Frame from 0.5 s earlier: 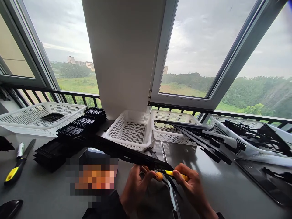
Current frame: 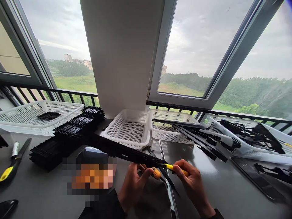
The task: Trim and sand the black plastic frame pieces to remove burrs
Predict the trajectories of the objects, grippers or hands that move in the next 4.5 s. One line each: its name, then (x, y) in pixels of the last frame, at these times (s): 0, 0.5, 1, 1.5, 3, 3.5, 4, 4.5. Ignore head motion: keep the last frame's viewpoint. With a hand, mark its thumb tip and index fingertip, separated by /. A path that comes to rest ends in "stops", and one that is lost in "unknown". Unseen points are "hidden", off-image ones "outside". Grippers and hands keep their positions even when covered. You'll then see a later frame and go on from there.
left hand: (152, 166)/(149, 168) (153, 167)/(149, 168) (154, 168)/(150, 171) (155, 170)/(151, 170) (147, 159)/(143, 161) (148, 162)/(145, 163) (150, 162)/(146, 164) (150, 163)/(146, 165)
right hand: (173, 165)/(175, 173) (173, 166)/(174, 172) (172, 167)/(173, 174) (172, 168)/(178, 181) (172, 165)/(176, 177) stops

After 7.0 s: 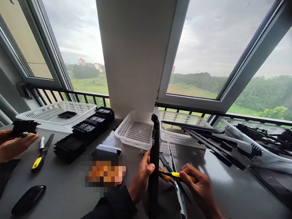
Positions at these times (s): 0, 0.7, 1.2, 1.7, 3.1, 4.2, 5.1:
long black plastic frame piece: (155, 159) (155, 159) (156, 155) (148, 154) hidden (147, 154) (141, 174)
yellow-handled file: (178, 175) (174, 177) (179, 174) (179, 170) (177, 173) (176, 172) (174, 170)
left hand: (155, 163)/(157, 148) (154, 163)/(156, 148) (161, 167)/(151, 145) (162, 165)/(151, 153) unknown
right hand: (180, 170)/(184, 182) (173, 176)/(175, 184) (179, 171)/(182, 185) (179, 170)/(181, 182) (176, 171)/(180, 186) (177, 169)/(179, 182) (177, 169)/(181, 185)

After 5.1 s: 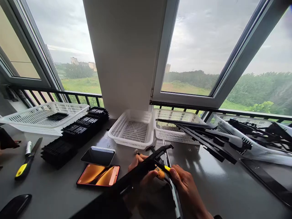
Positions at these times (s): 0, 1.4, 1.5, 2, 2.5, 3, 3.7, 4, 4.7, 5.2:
long black plastic frame piece: (135, 175) (107, 164) (125, 162) (144, 157) (147, 160) (151, 160) (152, 160) (154, 162) stops
yellow-handled file: (168, 169) (176, 158) (176, 159) (168, 163) (166, 172) (168, 167) (167, 167) (167, 174) (168, 173) (171, 177)
left hand: (157, 168)/(149, 166) (85, 154)/(109, 132) (121, 154)/(131, 138) (147, 143)/(149, 143) (148, 147)/(153, 148) (152, 151)/(156, 152) (150, 150)/(156, 159) (154, 152)/(158, 161) (155, 154)/(157, 158) (155, 153)/(154, 160)
right hand: (171, 168)/(175, 183) (179, 158)/(181, 172) (180, 158)/(180, 171) (168, 162)/(175, 175) (166, 169)/(172, 181) (168, 165)/(173, 177) (166, 164)/(169, 172) (163, 167)/(165, 172) (162, 182)/(164, 186) (169, 195)/(161, 189)

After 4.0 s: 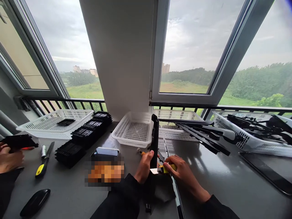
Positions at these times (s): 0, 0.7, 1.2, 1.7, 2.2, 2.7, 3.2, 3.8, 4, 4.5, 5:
long black plastic frame piece: (154, 158) (153, 158) (154, 158) (154, 157) (152, 155) (150, 155) (148, 152) stops
yellow-handled file: (167, 169) (168, 167) (171, 171) (174, 173) (174, 176) (172, 169) (176, 169) (174, 170) (173, 171) (173, 173) (177, 169)
left hand: (153, 148)/(158, 157) (155, 150)/(157, 155) (155, 149)/(154, 156) (155, 149)/(154, 156) (151, 147)/(152, 152) (151, 148)/(149, 147) (152, 149)/(147, 147) (157, 151)/(153, 154) (158, 152)/(154, 155) (156, 152)/(154, 158) (157, 153)/(155, 160)
right hand: (163, 162)/(166, 167) (163, 176)/(165, 179) (169, 187)/(162, 182) (166, 179)/(163, 178) (166, 175)/(163, 173) (166, 168)/(166, 168) (169, 164)/(167, 166) (166, 163)/(163, 167) (166, 164)/(162, 167) (167, 165)/(162, 169) (170, 161)/(168, 165)

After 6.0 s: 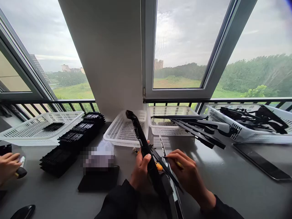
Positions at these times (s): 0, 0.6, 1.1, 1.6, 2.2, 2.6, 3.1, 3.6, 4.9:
long black plastic frame piece: hidden (154, 162) (160, 165) (158, 166) (158, 166) (160, 166) (159, 166) (160, 166) (154, 164)
yellow-handled file: (177, 162) (168, 176) (177, 165) (173, 167) (173, 167) (173, 167) (172, 167) (172, 168) (168, 164)
right hand: (168, 158)/(166, 161) (161, 168)/(157, 173) (168, 159)/(165, 160) (164, 162)/(161, 165) (164, 162)/(162, 165) (164, 162)/(162, 167) (164, 164)/(162, 167) (163, 163)/(162, 168) (161, 161)/(163, 164)

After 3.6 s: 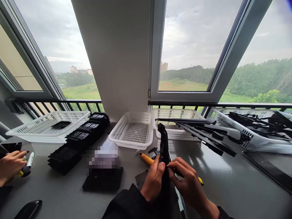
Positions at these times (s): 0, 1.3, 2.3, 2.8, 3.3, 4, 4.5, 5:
long black plastic frame piece: (165, 170) (159, 167) stops
yellow-handled file: (178, 173) (173, 169) (175, 169) (173, 169) (171, 171) (171, 172) stops
left hand: (164, 160)/(168, 155) (161, 156)/(162, 152) (161, 162)/(160, 153) (160, 159)/(160, 153) (159, 160)/(159, 153) (161, 160)/(161, 153) (155, 158)/(157, 154) (156, 158)/(158, 154)
right hand: (169, 167)/(167, 172) (166, 165)/(168, 169) (161, 166)/(169, 175) (163, 166)/(172, 176) (162, 168)/(171, 179) (161, 169)/(171, 179) (162, 168)/(171, 178) (163, 167)/(171, 178)

